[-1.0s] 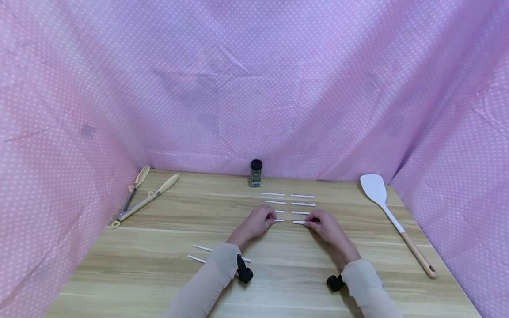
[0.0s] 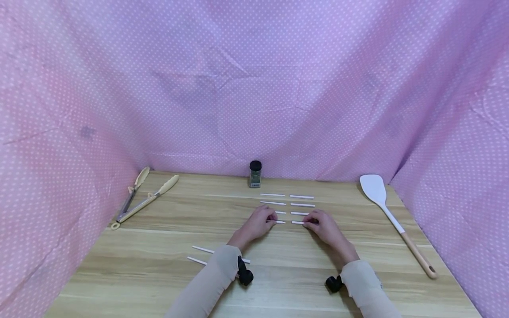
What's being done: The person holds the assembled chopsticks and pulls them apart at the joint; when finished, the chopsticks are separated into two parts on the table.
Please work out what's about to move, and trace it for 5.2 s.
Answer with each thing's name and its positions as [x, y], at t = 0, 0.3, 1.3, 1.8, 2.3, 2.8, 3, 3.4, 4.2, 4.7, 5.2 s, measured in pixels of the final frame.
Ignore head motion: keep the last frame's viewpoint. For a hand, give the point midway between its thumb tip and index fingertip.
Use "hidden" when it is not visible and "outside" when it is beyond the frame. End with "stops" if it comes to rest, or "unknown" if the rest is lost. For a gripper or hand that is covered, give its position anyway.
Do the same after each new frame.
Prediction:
white chopstick tip half: [206, 249] [206, 249] [206, 249] [209, 252] [210, 251] [234, 231] [241, 227] [245, 226] [250, 224] stops
white chopstick handle half: [246, 261] [246, 261] [246, 261] [237, 261] [237, 259] [261, 235] [265, 230] [267, 230] [271, 228] [271, 228] [290, 230]
left hand: [276, 224] [270, 220] [202, 246] [202, 252] [203, 250] [231, 234] [240, 231] [248, 230] stops
right hand: [302, 226] [303, 222] [244, 256] [236, 267] [240, 261] [257, 237] [261, 232] [256, 232] [264, 230] [267, 231] unknown

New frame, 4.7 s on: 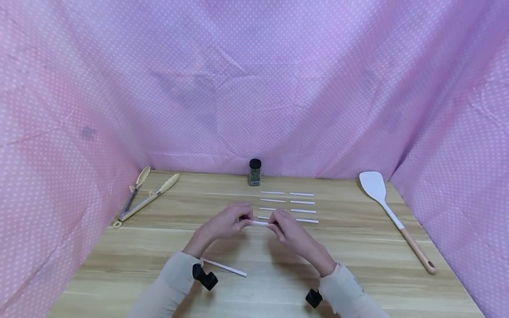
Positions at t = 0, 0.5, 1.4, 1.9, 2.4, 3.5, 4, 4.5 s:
white chopstick tip half: [248, 222] [250, 224] [254, 227] [270, 230] [273, 231] [275, 232] [268, 232] [268, 232]
white chopstick handle half: [270, 225] [286, 227] [315, 229] [306, 231] [305, 230] [301, 231] [307, 234] [307, 234]

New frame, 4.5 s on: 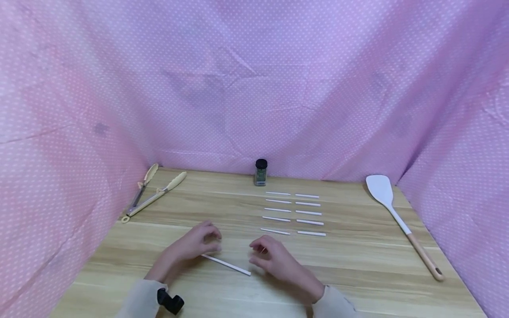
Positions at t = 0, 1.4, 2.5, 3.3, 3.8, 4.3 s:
white chopstick tip half: [210, 257] [239, 233] [265, 221] [265, 218] [264, 217] [198, 192]
white chopstick handle half: [237, 269] [267, 236] [285, 225] [286, 225] [286, 223] [342, 214]
left hand: [219, 247] [234, 235] [265, 226] [265, 225] [264, 223] [199, 195]
right hand: [248, 256] [268, 240] [277, 228] [281, 228] [281, 227] [343, 218]

